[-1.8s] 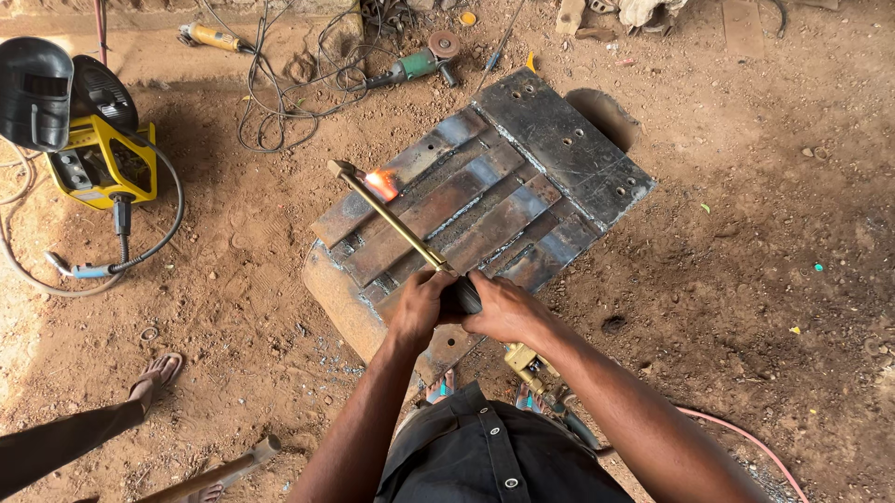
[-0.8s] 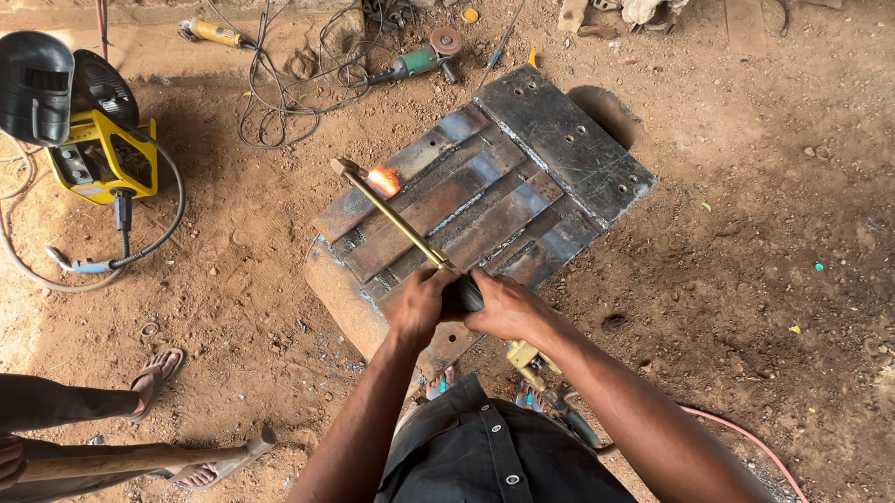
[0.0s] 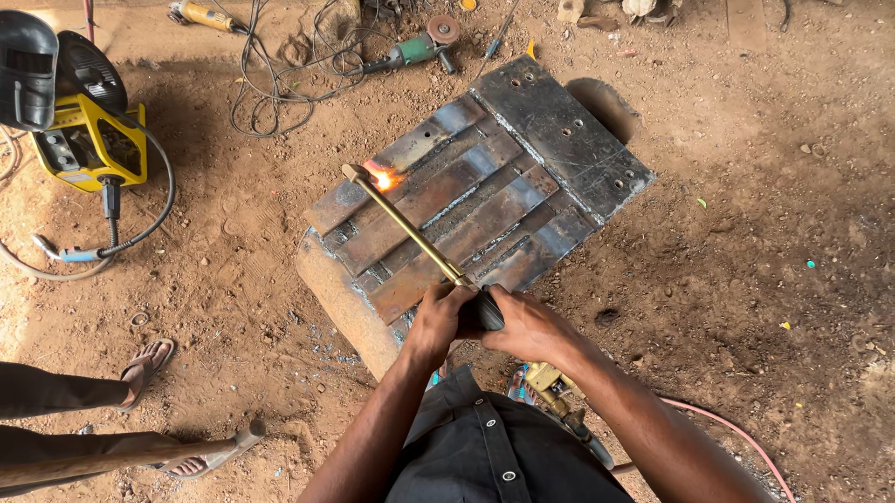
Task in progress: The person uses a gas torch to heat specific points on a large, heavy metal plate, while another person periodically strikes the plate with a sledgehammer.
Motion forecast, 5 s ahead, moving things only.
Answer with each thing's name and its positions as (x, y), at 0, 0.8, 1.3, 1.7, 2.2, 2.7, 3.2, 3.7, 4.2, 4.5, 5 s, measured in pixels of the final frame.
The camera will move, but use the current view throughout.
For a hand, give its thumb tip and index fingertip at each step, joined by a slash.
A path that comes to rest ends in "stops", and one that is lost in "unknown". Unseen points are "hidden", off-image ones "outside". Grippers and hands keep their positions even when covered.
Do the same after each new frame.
brass gas torch with black handle: (461, 282) (446, 261) (468, 284) (450, 267) (460, 265) (489, 270) (475, 253) (495, 273) (470, 253) (471, 255) (493, 276)
left hand: (468, 285)/(478, 296) (453, 268)/(462, 277) (475, 287)/(483, 298) (455, 272)/(465, 284) (469, 266)/(474, 280) (500, 275)/(500, 287) (485, 254)/(483, 270) (507, 278)/(505, 292) (480, 257)/(482, 271) (479, 258)/(481, 271) (502, 281)/(502, 295)
right hand: (489, 338)/(498, 305) (477, 320)/(484, 284) (492, 342)/(503, 308) (477, 325)/(487, 291) (486, 320)/(489, 286) (511, 322)/(503, 295) (498, 300)/(494, 283) (518, 325)/(509, 301) (494, 302)/(488, 281) (496, 303)/(491, 281) (515, 330)/(507, 303)

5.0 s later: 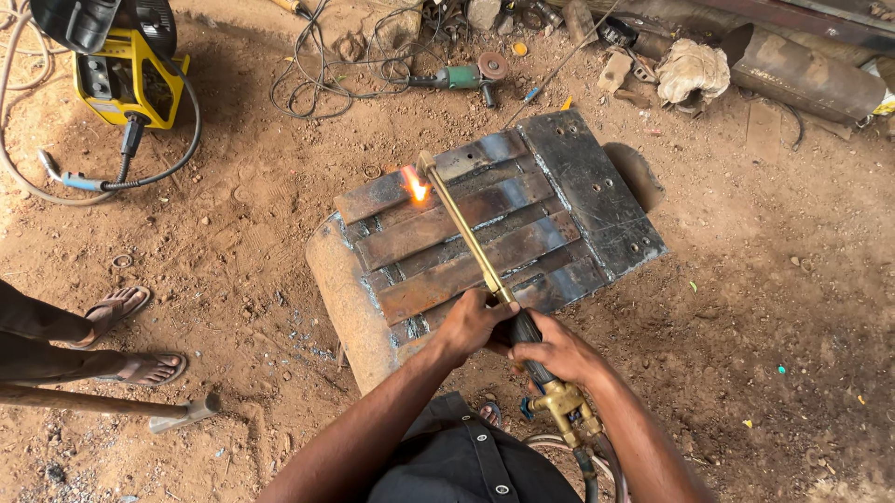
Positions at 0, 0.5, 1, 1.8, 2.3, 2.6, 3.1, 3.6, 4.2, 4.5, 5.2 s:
brass gas torch with black handle: (505, 296) (483, 262) (503, 289) (489, 265) (505, 294) (493, 282) (485, 277) (485, 285) (527, 350) (631, 437) outside
left hand: (515, 302)/(509, 316) (490, 265)/(490, 280) (511, 292)/(508, 307) (498, 268)/(495, 281) (513, 300)/(507, 314) (500, 286)/(498, 299) (489, 282)/(485, 291) (489, 290)/(485, 302) (535, 362)/(528, 359) (621, 465)/(617, 442) (412, 436)/(396, 445)
right hand: (514, 353)/(509, 326) (494, 316)/(491, 292) (512, 344)/(507, 323) (499, 319)/(495, 296) (513, 352)/(507, 329) (500, 336)/(496, 315) (491, 332)/(488, 310) (489, 338)/(488, 315) (513, 409)/(523, 379) (585, 485)/(588, 467) outside

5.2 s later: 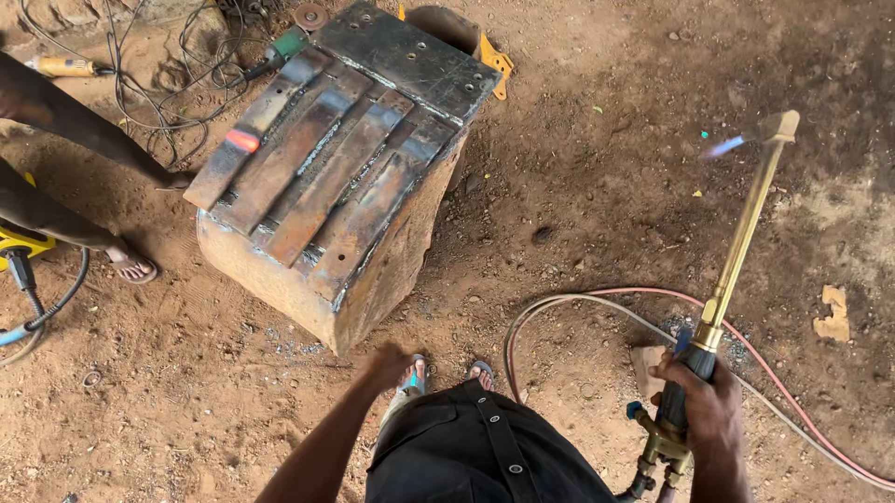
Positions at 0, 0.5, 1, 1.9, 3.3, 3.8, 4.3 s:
brass gas torch with black handle: (713, 319) (758, 355) (753, 343) (749, 338) (729, 340) (711, 348) (673, 335)
left hand: (417, 356)/(408, 370) (546, 355)/(534, 356) (539, 354)/(531, 356) (522, 280)/(513, 231) (455, 323)/(434, 296) (415, 424)/(400, 423) (440, 376)/(424, 374)
right hand: (662, 370)/(673, 362) (708, 399)/(714, 390) (710, 388)/(714, 378) (710, 386)/(714, 375) (700, 385)/(701, 374) (690, 396)/(689, 390) (662, 381)/(664, 378)

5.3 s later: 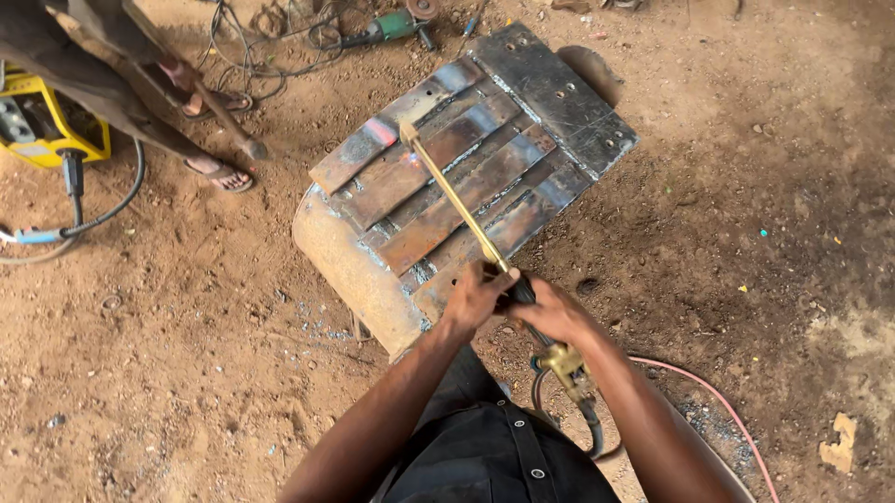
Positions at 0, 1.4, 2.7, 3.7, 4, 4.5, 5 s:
brass gas torch with black handle: (503, 267) (483, 245) (488, 253) (491, 256) (490, 253) (506, 284) (492, 255)
left hand: (515, 270)/(503, 275) (491, 248)/(484, 253) (494, 253)/(490, 263) (498, 259)/(492, 264) (498, 255)/(494, 265) (517, 284)/(508, 292) (497, 259)/(495, 269)
right hand: (506, 314)/(509, 295) (487, 290)/(489, 289) (492, 302)/(492, 294) (495, 305)/(497, 297) (496, 303)/(495, 291) (511, 333)/(514, 324) (496, 305)/(496, 296)

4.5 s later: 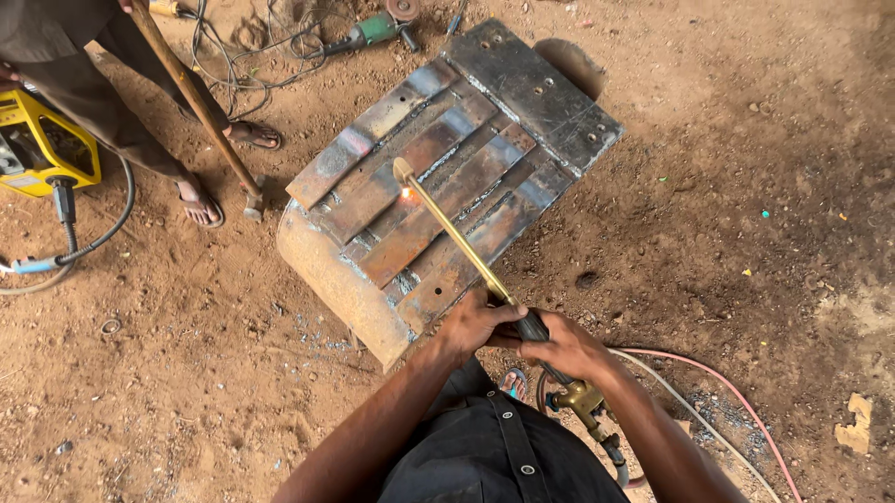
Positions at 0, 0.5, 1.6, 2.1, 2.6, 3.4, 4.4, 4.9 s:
brass gas torch with black handle: (509, 302) (489, 275) (492, 281) (491, 279) (498, 293) (492, 281) (486, 273) (491, 284)
left hand: (522, 306)/(514, 312) (496, 281)/(495, 289) (503, 287)/(499, 294) (499, 283)/(497, 289) (510, 303)/(504, 306) (503, 288)/(501, 293) (497, 277)/(496, 285) (507, 282)/(503, 288)
right hand: (523, 350)/(522, 338) (502, 325)/(500, 313) (506, 330)/(503, 319) (504, 329)/(503, 317) (514, 348)/(515, 335) (509, 332)/(506, 320) (502, 323)/(500, 312) (524, 349)/(533, 318)

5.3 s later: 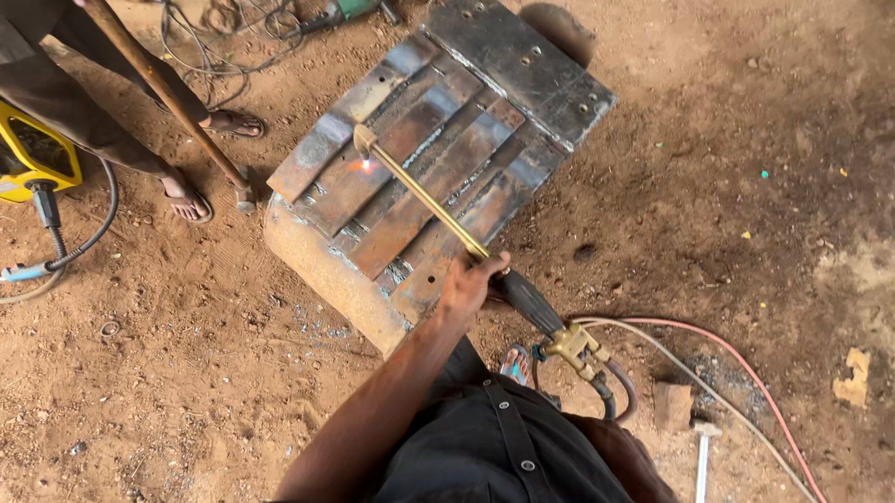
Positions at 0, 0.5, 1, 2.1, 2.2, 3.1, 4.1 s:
brass gas torch with black handle: (485, 257) (485, 245) (484, 247) (475, 249) (478, 252) (483, 256) (498, 274)
left hand: (505, 250)/(503, 263) (500, 238)/(495, 250) (500, 242)/(497, 254) (488, 245)/(484, 254) (491, 249)/(488, 259) (493, 253)/(489, 264) (512, 274)/(505, 282)
right hand: (575, 433)/(560, 418) (567, 433)/(557, 425) (566, 431)/(559, 432) (486, 301)/(491, 293) (492, 304)/(496, 297) (499, 305)/(500, 298) (516, 326)/(518, 322)

